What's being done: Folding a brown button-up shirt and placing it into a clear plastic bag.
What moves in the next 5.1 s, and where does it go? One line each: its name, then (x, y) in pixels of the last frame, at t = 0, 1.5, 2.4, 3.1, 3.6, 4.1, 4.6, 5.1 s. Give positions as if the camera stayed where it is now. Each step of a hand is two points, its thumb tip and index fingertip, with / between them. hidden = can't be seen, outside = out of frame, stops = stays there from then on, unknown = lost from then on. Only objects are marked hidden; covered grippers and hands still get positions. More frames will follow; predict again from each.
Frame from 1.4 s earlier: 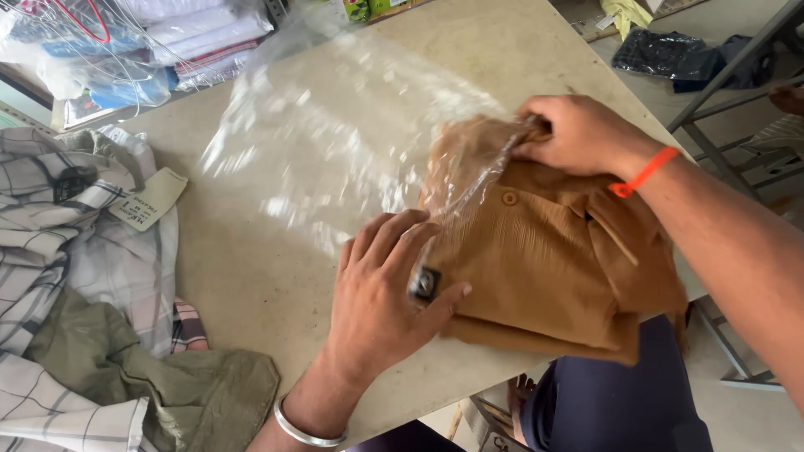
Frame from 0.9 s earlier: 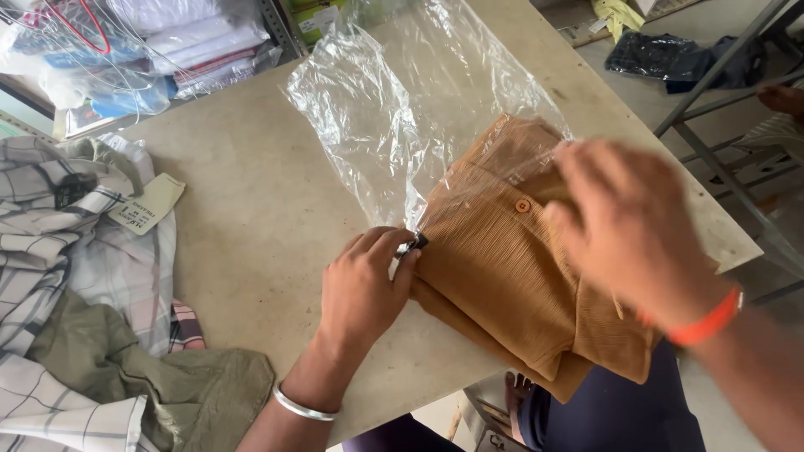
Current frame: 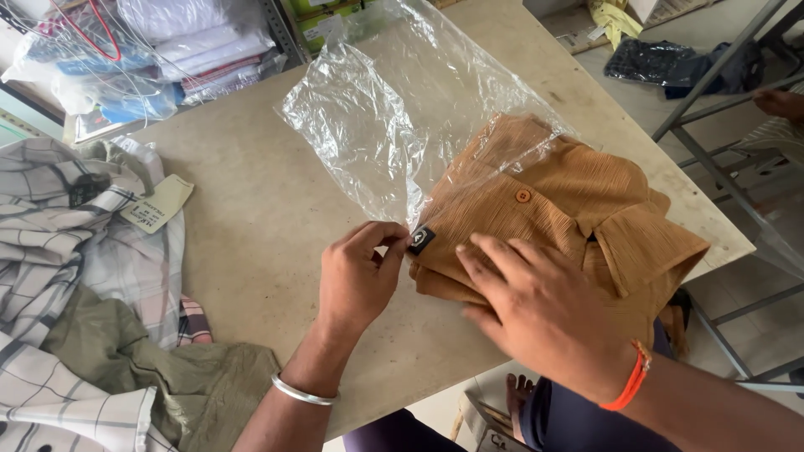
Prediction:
brown button-up shirt: (553, 232) (530, 227) (518, 216) (523, 256) (507, 290) (527, 309) (554, 321) (514, 296)
clear plastic bag: (415, 113) (387, 140) (383, 127) (335, 227) (322, 278) (426, 393) (474, 432) (462, 413)
left hand: (402, 239)/(404, 231) (444, 272)/(433, 238) (433, 261)/(433, 243) (479, 241)/(471, 231) (500, 186)/(461, 173) (480, 235)/(436, 243) (463, 326)/(444, 319) (414, 317)/(402, 308)
right hand: (468, 297)/(473, 256) (472, 282)/(496, 198) (433, 305)/(443, 248) (548, 345)/(545, 302) unknown

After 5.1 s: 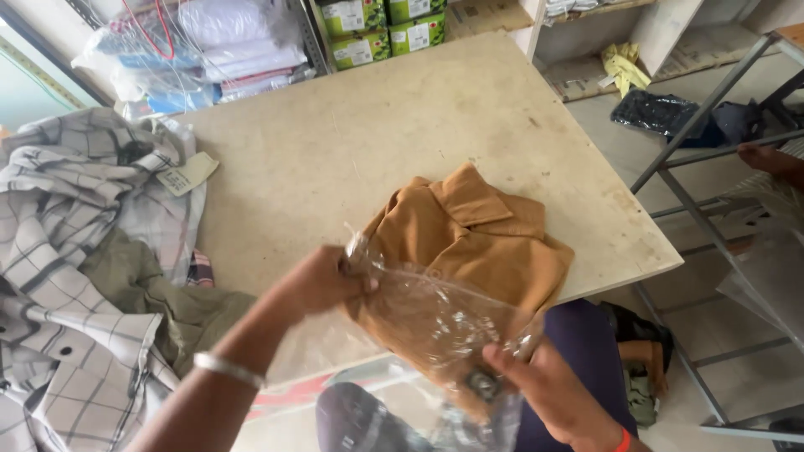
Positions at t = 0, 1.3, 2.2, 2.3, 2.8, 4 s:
brown button-up shirt: (459, 279) (478, 245) (470, 239) (469, 246) (442, 245) (423, 242)
clear plastic bag: (402, 370) (341, 248) (354, 173) (364, 157) (364, 178) (329, 199)
left hand: (373, 287)/(366, 281) (443, 167)/(433, 173) (472, 148)/(470, 127) (454, 198)/(440, 146) (404, 313)/(387, 267) (389, 340)/(380, 340)
right hand: (492, 350)/(488, 321) (467, 169)/(466, 161) (494, 169)/(490, 172) (500, 177)/(499, 184) (482, 245)/(490, 193) (401, 322)/(390, 289)

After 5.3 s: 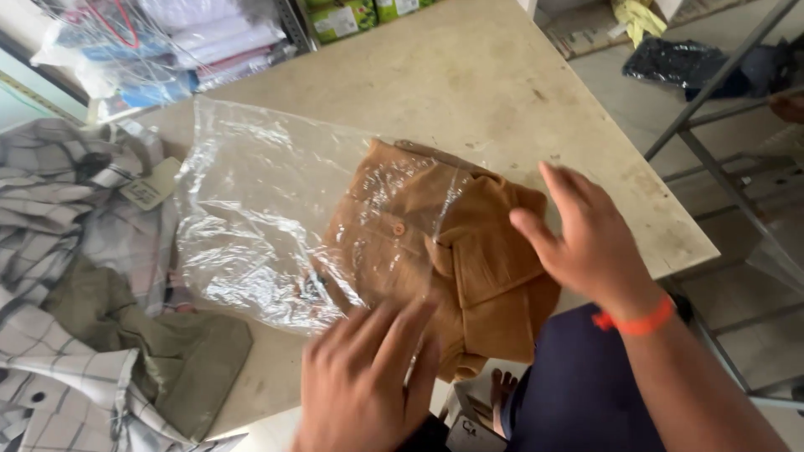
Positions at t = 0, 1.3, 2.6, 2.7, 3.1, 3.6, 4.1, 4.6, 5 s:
brown button-up shirt: (433, 257) (428, 261) (424, 228) (421, 222) (385, 187) (379, 205) (453, 261) (462, 327) (478, 346)
clear plastic bag: (320, 220) (378, 197) (393, 165) (387, 161) (353, 171) (365, 193) (438, 266) (450, 329) (484, 332)
left hand: (436, 324)/(430, 304) (551, 190)/(546, 198) (349, 316)/(328, 270) (348, 319)/(326, 268) (344, 318)/(330, 268) (391, 334)/(390, 300) (484, 393)/(466, 331) (419, 406)/(365, 345) (394, 421)/(333, 366)
right hand: (514, 219)/(533, 180) (470, 341)/(480, 276) (400, 343)/(410, 273) (399, 333)/(407, 267) (384, 284)/(374, 218) (432, 310)/(423, 248) (546, 402)/(546, 380) (569, 364)/(564, 319) (564, 348)/(570, 304)

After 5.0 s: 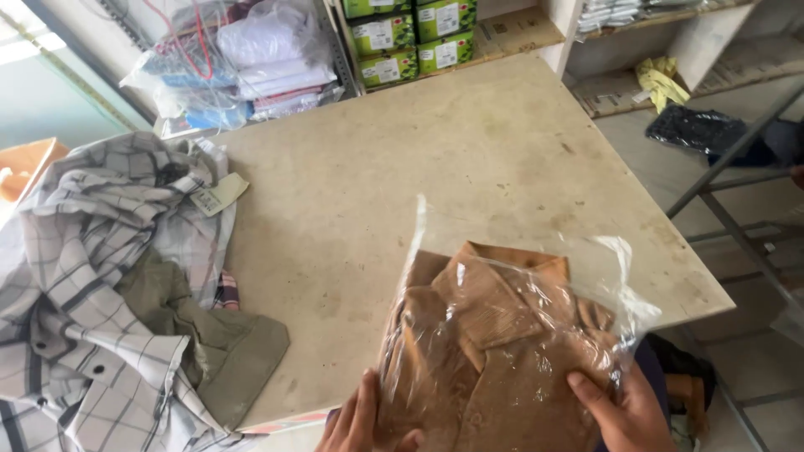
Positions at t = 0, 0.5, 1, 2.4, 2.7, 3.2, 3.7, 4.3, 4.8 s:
brown button-up shirt: (496, 364) (476, 364) (467, 381) (428, 243) (433, 239) (428, 248) stops
clear plastic bag: (502, 352) (482, 338) (473, 348) (427, 235) stops
left hand: (408, 430)/(356, 368) (388, 373)/(360, 331) (342, 368)/(332, 346) (432, 258)/(396, 216) (431, 253)/(396, 211) (369, 200)/(328, 174) (352, 193)/(330, 181) (322, 194)/(313, 193) (328, 192)/(323, 198)
right hand: (579, 375)/(587, 333) (574, 373)/(574, 340) (586, 361)/(599, 303) (428, 221)/(440, 222) (443, 185)/(464, 194) (466, 155)/(485, 149) (465, 164)/(488, 149) (485, 148)/(491, 136) (481, 151)/(487, 136)

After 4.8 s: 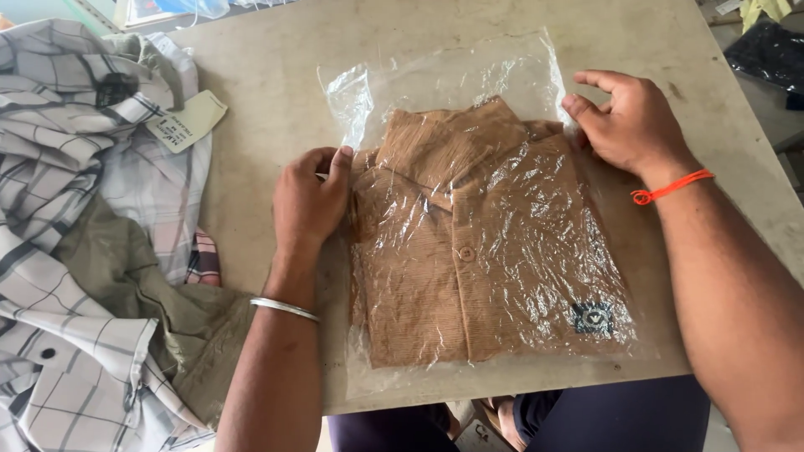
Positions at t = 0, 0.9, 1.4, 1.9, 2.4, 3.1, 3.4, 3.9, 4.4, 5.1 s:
brown button-up shirt: (477, 239) (477, 238) (481, 235) (463, 195) (490, 126) (504, 102) (507, 103) (506, 105) (504, 104) (503, 133)
clear plastic bag: (477, 220) (470, 218) (475, 208) (457, 158) (491, 111) (508, 90) (511, 90) (509, 93) (508, 92) (501, 117)
left hand: (346, 150)/(338, 154) (339, 151)/(319, 133) (377, 189)/(365, 192) (334, 156)/(324, 127) (401, 196)/(389, 158) (401, 185)/(385, 143) (402, 186)/(387, 142) (404, 187)/(386, 143) (402, 186)/(385, 144) (380, 168)/(356, 139)
right hand: (566, 104)/(575, 80) (559, 144)/(565, 114) (574, 120)/(562, 103) (564, 166)/(556, 156) (578, 132)/(586, 102) (603, 131)/(632, 80) (605, 131)/(632, 73) (601, 130)/(621, 119) (600, 131)/(617, 118) (605, 113)/(629, 67)

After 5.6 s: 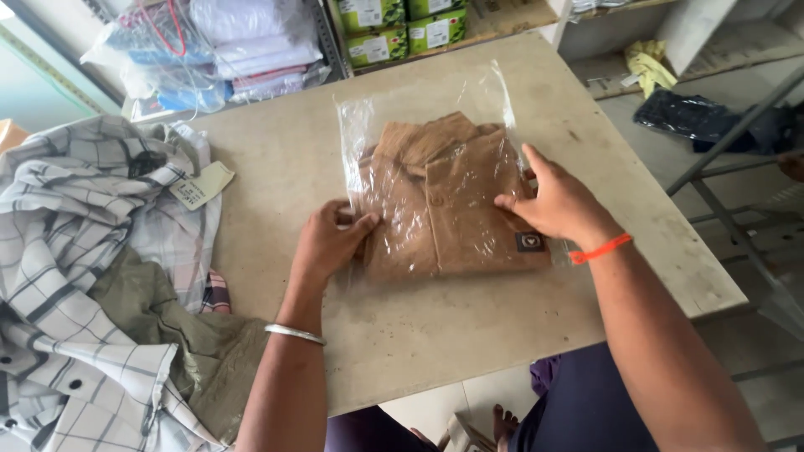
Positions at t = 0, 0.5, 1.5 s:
brown button-up shirt: (450, 201) (525, 279) (666, 325)
clear plastic bag: (446, 182) (513, 258) (658, 291)
left hand: (373, 214)/(351, 216) (453, 289)/(427, 303) (481, 294)/(441, 298)
right hand: (500, 205)/(532, 146) (621, 414)/(602, 370) (700, 405)/(696, 362)

